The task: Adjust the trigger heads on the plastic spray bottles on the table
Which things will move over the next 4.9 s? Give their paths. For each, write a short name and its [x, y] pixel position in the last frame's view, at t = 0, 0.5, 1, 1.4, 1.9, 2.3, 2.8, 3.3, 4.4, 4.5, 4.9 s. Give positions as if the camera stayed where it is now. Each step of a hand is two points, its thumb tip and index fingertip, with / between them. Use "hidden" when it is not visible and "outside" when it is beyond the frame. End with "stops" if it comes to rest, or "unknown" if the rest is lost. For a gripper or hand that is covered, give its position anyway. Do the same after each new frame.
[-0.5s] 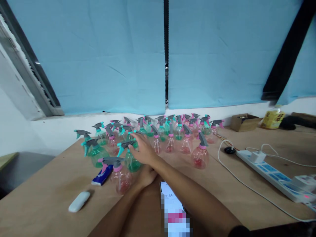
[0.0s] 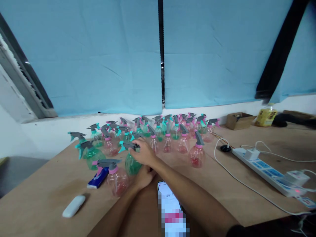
green spray bottle: [132, 161] [162, 149] [165, 158] [167, 159] [167, 159] [167, 160] [167, 159] [167, 160] [157, 158] [152, 159] [140, 161]
left hand: [156, 169]/[160, 166] [156, 165]/[156, 169] [156, 163]/[154, 171] [156, 163]/[154, 171] [156, 163]/[154, 171] [156, 163]/[154, 171] [155, 164]/[154, 171] [155, 164]/[154, 171] [159, 172]/[159, 177] [161, 175]/[162, 180] [161, 176]/[163, 180]
right hand: [131, 149]/[132, 146] [155, 133]/[156, 133] [159, 147]/[156, 144] [161, 149]/[155, 149] [160, 150]/[156, 150] [160, 150]/[156, 150] [160, 150]/[155, 150] [160, 150]/[155, 150] [155, 154]/[152, 153] [153, 156]/[149, 152] [145, 162]/[143, 152]

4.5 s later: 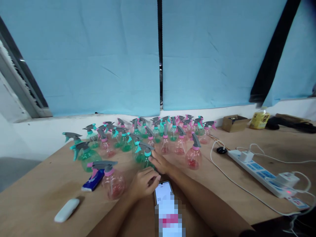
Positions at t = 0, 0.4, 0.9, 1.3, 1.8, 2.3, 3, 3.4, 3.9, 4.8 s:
green spray bottle: [149, 161] [137, 163] [129, 165] stops
green spray bottle: [138, 151] [138, 151] [138, 151] [138, 147] [147, 150] [157, 158] [159, 161] stops
left hand: [158, 177]/[158, 182] [158, 178]/[159, 182] [155, 173]/[156, 177] [150, 167]/[149, 174] [142, 161]/[142, 168] [144, 160]/[144, 167] [153, 165]/[152, 172] stops
right hand: [150, 158]/[146, 154] [142, 164]/[140, 153] [143, 157]/[138, 156] [137, 149]/[132, 145] [144, 151]/[143, 146] [152, 149]/[155, 140] [155, 152]/[149, 149] stops

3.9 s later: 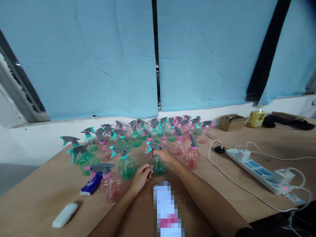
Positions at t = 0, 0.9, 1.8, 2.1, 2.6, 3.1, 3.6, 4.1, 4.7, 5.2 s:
green spray bottle: [158, 163] [158, 163] [156, 162] [152, 159] [142, 157] [136, 153] stops
pink spray bottle: [149, 142] [149, 142] [149, 142] [149, 142] [149, 142] [149, 142] [148, 146] [148, 148] [150, 152] hidden
left hand: [152, 166]/[152, 174] [151, 166]/[151, 174] [152, 166]/[153, 174] [152, 166]/[154, 171] [151, 169]/[153, 165] [150, 164]/[143, 157] [149, 163]/[143, 156] [150, 164]/[145, 157] [152, 166]/[154, 169] [152, 167]/[154, 168]
right hand: [153, 153]/[148, 152] [153, 153]/[148, 151] [151, 153]/[149, 153] [153, 155]/[149, 151] [146, 160]/[145, 147] [149, 154]/[149, 143] [149, 152]/[146, 143] [151, 152]/[148, 145] [150, 150]/[152, 141] unknown

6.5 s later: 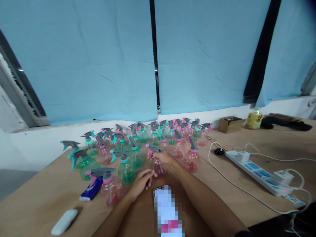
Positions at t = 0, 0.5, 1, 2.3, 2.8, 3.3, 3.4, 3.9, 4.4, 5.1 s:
pink spray bottle: [157, 164] [158, 164] [158, 164] [157, 157] [152, 154] [150, 150] stops
pink spray bottle: [164, 145] [164, 145] [164, 145] [164, 145] [164, 145] [164, 145] [164, 145] [164, 149] [160, 160] [160, 164]
left hand: [154, 171]/[156, 178] [155, 172]/[156, 178] [155, 172]/[156, 179] [153, 170]/[156, 168] [153, 170]/[153, 166] [152, 169]/[151, 164] [152, 169]/[151, 162] [152, 169]/[152, 162] [151, 168]/[150, 162] [152, 169]/[151, 175]
right hand: [153, 156]/[150, 157] [153, 156]/[147, 155] [153, 156]/[150, 157] [153, 151]/[155, 143] [151, 158]/[153, 145] [155, 153]/[157, 144] [160, 149]/[164, 140] [161, 144]/[168, 135] [156, 154]/[154, 152] [155, 157]/[152, 157]

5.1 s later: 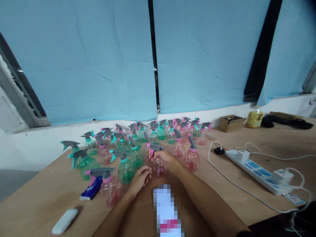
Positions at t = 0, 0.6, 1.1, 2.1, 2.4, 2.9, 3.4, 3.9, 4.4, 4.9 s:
pink spray bottle: [159, 164] [158, 166] [158, 166] [158, 166] [158, 165] [162, 157] [165, 151] [162, 148] [161, 145] [161, 145]

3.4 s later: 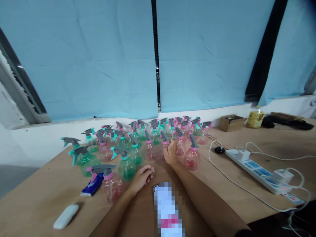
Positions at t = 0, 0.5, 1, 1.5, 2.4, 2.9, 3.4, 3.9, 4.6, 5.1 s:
pink spray bottle: [166, 149] [163, 146] [162, 143] stops
pink spray bottle: [180, 145] [180, 145] [180, 145] [180, 144] [169, 155] [161, 165] stops
right hand: [166, 147]/[168, 141] [163, 146]/[165, 140] [166, 147]/[168, 139] [173, 144]/[181, 135] [165, 147]/[164, 145] [155, 158]/[150, 156] stops

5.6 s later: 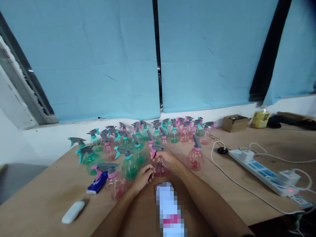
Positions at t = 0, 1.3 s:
pink spray bottle: [161, 163] [179, 150]
right hand: [156, 156]/[152, 156] [177, 147]/[182, 138]

